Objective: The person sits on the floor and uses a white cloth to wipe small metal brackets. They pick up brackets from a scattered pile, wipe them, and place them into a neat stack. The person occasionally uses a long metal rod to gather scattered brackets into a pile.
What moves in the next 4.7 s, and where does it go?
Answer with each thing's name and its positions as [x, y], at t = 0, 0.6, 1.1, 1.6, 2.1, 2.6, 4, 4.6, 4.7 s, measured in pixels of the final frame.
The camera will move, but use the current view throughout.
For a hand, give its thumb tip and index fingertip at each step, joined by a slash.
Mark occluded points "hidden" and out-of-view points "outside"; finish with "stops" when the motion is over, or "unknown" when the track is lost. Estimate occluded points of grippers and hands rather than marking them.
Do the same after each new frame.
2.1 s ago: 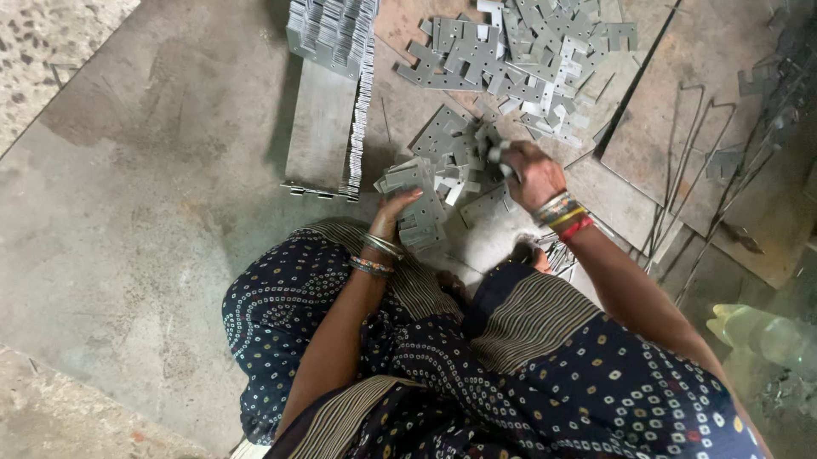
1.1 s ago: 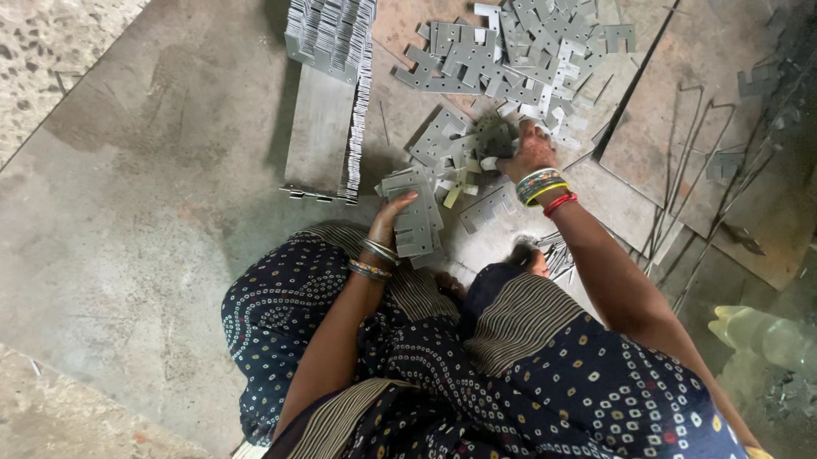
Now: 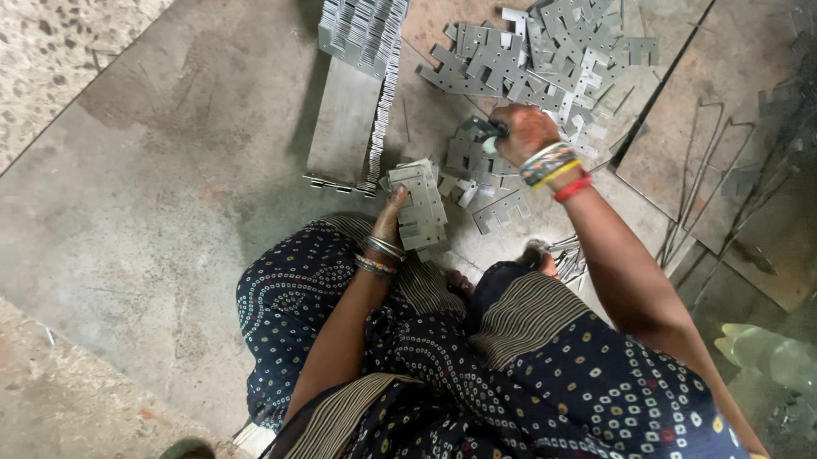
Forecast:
bunch of E-shaped metal brackets: [419, 205] [415, 207] [420, 217] [418, 207] [411, 211] [415, 188] [373, 124] hidden hidden
long stack of metal brackets: [361, 28] [361, 28] [361, 28] [361, 28] [361, 28] [361, 28] [393, 3] [382, 13] [385, 8]
left hand: [400, 187]/[418, 181] [403, 186]/[424, 187] [411, 196]/[422, 192] [392, 183]/[415, 179] [393, 179]/[421, 183] [426, 183]/[422, 159] [374, 146]/[318, 42] [370, 144]/[318, 50] [366, 137]/[311, 47]
right hand: [496, 147]/[491, 120] [493, 160]/[481, 142] [487, 155]/[453, 144] [479, 179]/[481, 154] [483, 183]/[487, 157] [459, 194]/[445, 163] [390, 157]/[426, 99] [380, 163]/[426, 96] [388, 151]/[430, 94]

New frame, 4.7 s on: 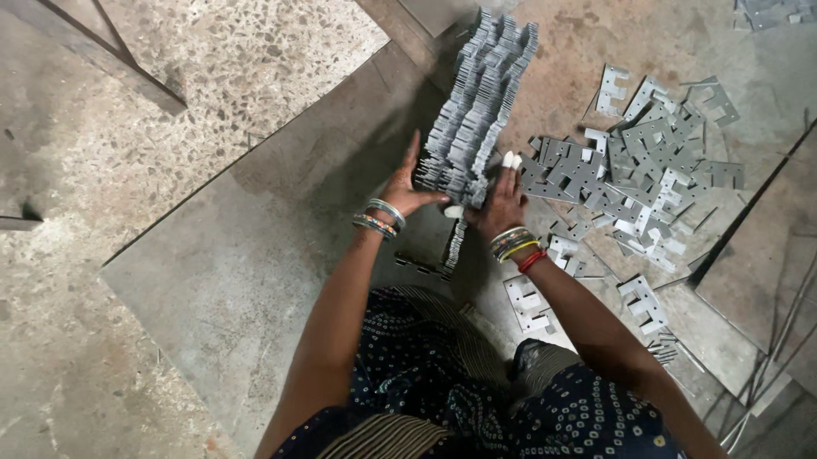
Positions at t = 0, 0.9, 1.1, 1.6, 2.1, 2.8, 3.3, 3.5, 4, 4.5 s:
bunch of E-shaped metal brackets: hidden hidden hidden hidden hidden [492, 258] [493, 258] [492, 270] [485, 265] [481, 270]
long stack of metal brackets: [476, 108] [477, 102] [474, 109] [455, 140] stops
left hand: [443, 202]/[413, 130] [455, 203]/[414, 132] [450, 212]/[420, 135] [421, 231]/[409, 158] [496, 247]/[497, 226] [480, 241]/[494, 248] [476, 235]/[498, 244] [476, 241]/[493, 247] [491, 264]/[486, 244] [489, 266]/[485, 251]
right hand: [459, 218]/[504, 176] [452, 213]/[503, 158] [465, 219]/[500, 161] [588, 243]/[601, 217] [544, 260]/[547, 236] [553, 248]/[580, 228] [542, 246]/[563, 222] [561, 256]/[575, 228] [568, 244]/[589, 218] [563, 230]/[598, 211]

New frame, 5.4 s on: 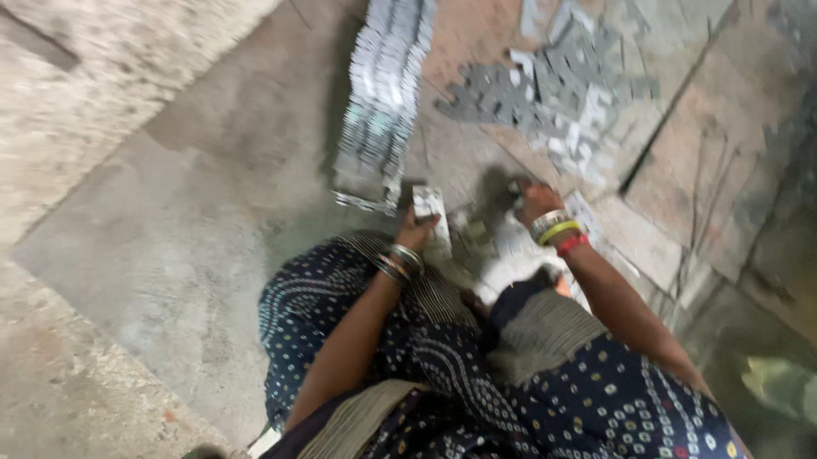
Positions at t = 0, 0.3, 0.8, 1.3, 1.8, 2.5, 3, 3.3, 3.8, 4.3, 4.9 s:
bunch of E-shaped metal brackets: [431, 217] [428, 208] [433, 203] [438, 194] [448, 204] [443, 215] stops
E-shaped metal bracket: hidden hidden hidden hidden hidden [579, 209] [544, 197] [541, 183] [578, 211] [578, 211] hidden
left hand: [442, 214]/[432, 200] [442, 193]/[432, 176] [441, 192]/[430, 179] [440, 194]/[435, 178] [410, 175]/[456, 187] [443, 205]/[452, 200] [430, 200]/[448, 200] [427, 200]/[448, 200] [443, 216]/[431, 201] [440, 218]/[439, 207] [444, 221]/[443, 215]
right hand: [518, 214]/[523, 188] [498, 195]/[505, 158] [476, 219]/[473, 185] [466, 228]/[472, 203] [475, 215]/[482, 183] [531, 254]/[518, 224] [559, 200]/[559, 189] [562, 192]/[559, 181] [556, 121]/[552, 116] [538, 91]/[557, 63] [512, 129]/[514, 77]

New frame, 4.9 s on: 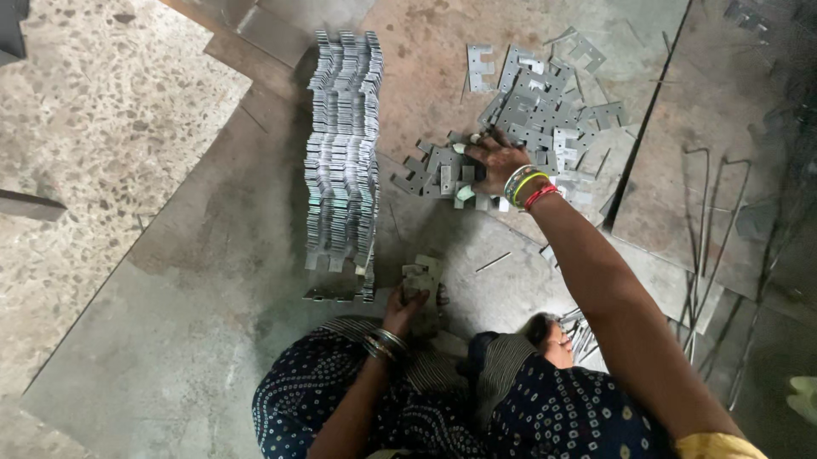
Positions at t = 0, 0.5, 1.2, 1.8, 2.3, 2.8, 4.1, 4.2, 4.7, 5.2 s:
bunch of E-shaped metal brackets: [421, 291] [423, 285] [438, 288] [441, 288] [431, 286] [436, 289] [437, 290] [434, 291] [431, 290] [425, 296]
left hand: [425, 294]/[424, 286] [428, 288]/[423, 277] [435, 276]/[442, 270] [443, 283]/[444, 277] [429, 279]/[434, 272] [428, 273]/[447, 274] [421, 272]/[440, 274] [420, 274]/[439, 274] [419, 273]/[437, 277] [409, 276]/[428, 275]
right hand: [471, 194]/[462, 147] [501, 242]/[494, 217] [543, 254]/[526, 228] [493, 247]/[507, 229] [507, 254]/[503, 241] [534, 268]/[525, 249] [508, 270]/[517, 250] [510, 270]/[518, 247] [474, 263]/[473, 237] [465, 264]/[464, 244]

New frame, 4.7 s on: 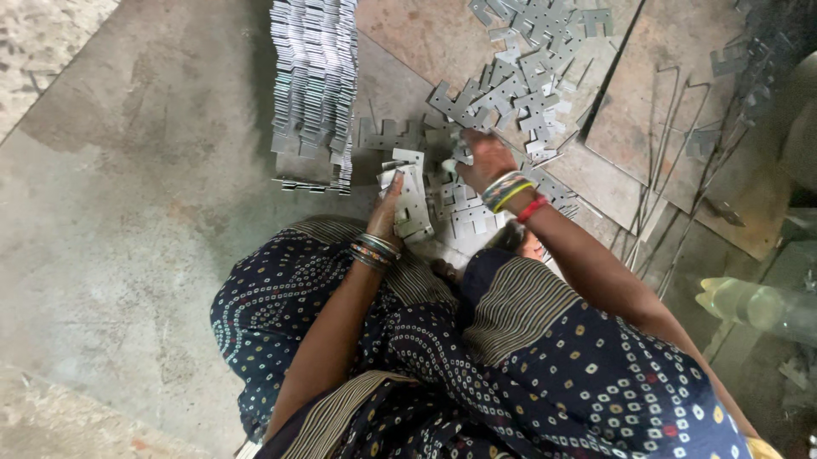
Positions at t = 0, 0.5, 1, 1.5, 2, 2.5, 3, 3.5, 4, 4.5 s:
bunch of E-shaped metal brackets: [407, 195] [402, 200] [394, 199] [391, 203] [402, 200] [398, 197] [399, 200] [396, 196] stops
left hand: [396, 175]/[414, 183] [387, 176]/[406, 178] [385, 181]/[403, 181] [375, 182]/[396, 183] [377, 175]/[403, 175] [379, 178]/[402, 179] [395, 190]/[406, 190] [374, 178]/[401, 179] stops
right hand: [456, 169]/[458, 139] [447, 168]/[447, 147] [468, 127]/[460, 108] [419, 143]/[392, 114] [473, 144]/[490, 114] [471, 150]/[476, 135] [480, 160]/[464, 141] [463, 159]/[449, 128] [457, 172]/[455, 145] [484, 171]/[472, 153]

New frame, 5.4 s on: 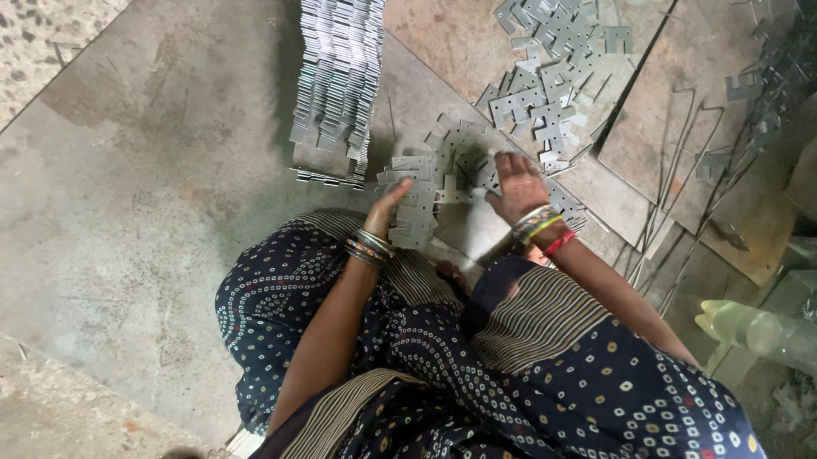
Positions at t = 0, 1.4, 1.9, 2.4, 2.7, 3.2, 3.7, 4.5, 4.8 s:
E-shaped metal bracket: hidden hidden hidden hidden hidden hidden hidden [525, 127] [522, 148]
left hand: [400, 185]/[418, 183] [395, 181]/[413, 182] [392, 187]/[407, 184] [400, 185]/[414, 183] [404, 198]/[413, 193] [405, 190]/[418, 190] [412, 196]/[423, 193] [408, 189]/[428, 187] [416, 195]/[428, 193]
right hand: [480, 192]/[493, 151] [477, 172]/[472, 149] [466, 145]/[444, 129] [473, 185]/[474, 147] [587, 104]/[611, 88] [535, 156]/[549, 127] [516, 177]/[513, 157] [543, 140]/[544, 127] [547, 149]/[544, 134]

